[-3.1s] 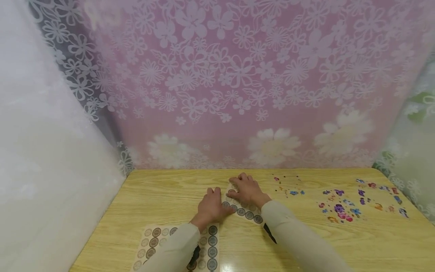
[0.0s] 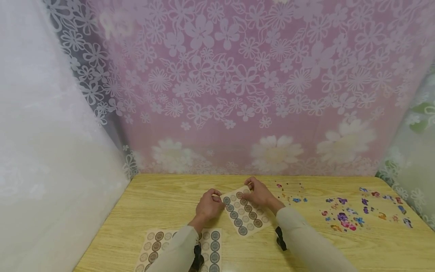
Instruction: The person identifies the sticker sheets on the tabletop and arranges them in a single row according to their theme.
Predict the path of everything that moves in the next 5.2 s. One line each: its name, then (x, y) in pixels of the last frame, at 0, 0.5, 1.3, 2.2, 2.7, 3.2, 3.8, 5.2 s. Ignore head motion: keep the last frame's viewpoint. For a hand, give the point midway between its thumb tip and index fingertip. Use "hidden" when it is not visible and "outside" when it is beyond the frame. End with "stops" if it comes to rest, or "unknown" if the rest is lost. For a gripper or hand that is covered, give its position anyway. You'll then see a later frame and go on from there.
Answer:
kraft sheet of round stickers: (244, 211) (242, 213) (248, 220) (251, 242) (248, 256) (245, 259) stops
left hand: (228, 199) (228, 196) (232, 196) (237, 214) (235, 227) (234, 232) (234, 234) (224, 243)
right hand: (247, 189) (249, 188) (257, 192) (263, 212) (259, 227) (258, 231) stops

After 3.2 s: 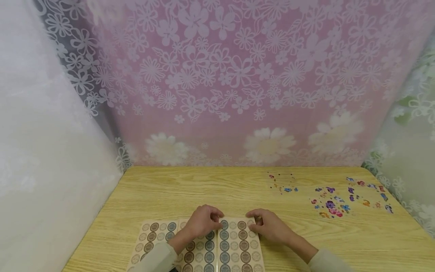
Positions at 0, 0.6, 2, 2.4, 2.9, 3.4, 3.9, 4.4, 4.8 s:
left hand: (228, 222) (228, 223) (219, 232) (224, 239) (225, 244) (226, 245) (234, 252) (241, 246) (244, 226)
right hand: (251, 220) (251, 223) (250, 220) (251, 220) (250, 219) (250, 220) (250, 218) (258, 222) (273, 216)

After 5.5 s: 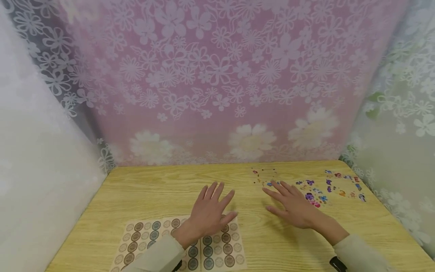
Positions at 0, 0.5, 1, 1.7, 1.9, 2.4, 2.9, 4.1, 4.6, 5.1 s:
left hand: (240, 201) (242, 190) (246, 175) (247, 165) (248, 166) (250, 164) (252, 166) stops
right hand: (269, 197) (279, 185) (278, 172) (272, 161) (273, 160) (273, 163) (271, 164) (269, 165) stops

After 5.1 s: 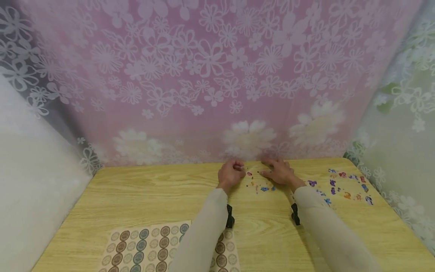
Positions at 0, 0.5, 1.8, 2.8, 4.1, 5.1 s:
clear sheet with a few flower stickers: (259, 181) (258, 181) (257, 187) (265, 203) (263, 246) (262, 246)
left hand: (248, 169) (249, 168) (249, 171) (251, 186) (247, 225) (246, 227)
right hand: (266, 165) (266, 167) (269, 169) (274, 182) (271, 220) (269, 222)

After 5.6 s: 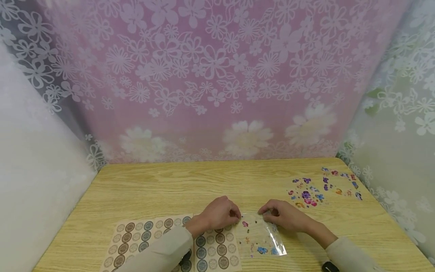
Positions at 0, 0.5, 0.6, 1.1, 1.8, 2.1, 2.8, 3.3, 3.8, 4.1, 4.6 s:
left hand: (245, 219) (244, 219) (243, 219) (243, 219) (243, 219) (244, 218) (247, 211) (252, 198) (261, 177) (267, 174) (274, 175)
right hand: (265, 215) (265, 215) (265, 215) (267, 215) (268, 215) (268, 214) (268, 214) (276, 206) (290, 187) (300, 178) (311, 173)

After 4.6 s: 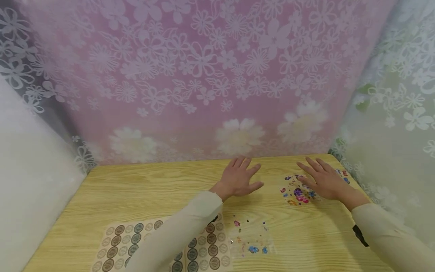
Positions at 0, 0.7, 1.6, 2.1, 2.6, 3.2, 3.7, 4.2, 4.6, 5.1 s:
clear sheet full of colorful flower stickers: (298, 190) (298, 190) (298, 190) (298, 190) (298, 189) (296, 189) (297, 193) (297, 196) (296, 197) (296, 199)
left hand: (265, 174) (275, 176) (279, 178) (280, 182) stops
right hand: (303, 171) (300, 171) (298, 175) (298, 177) (297, 176) (297, 176) (297, 175) (302, 177) (303, 180) (304, 180)

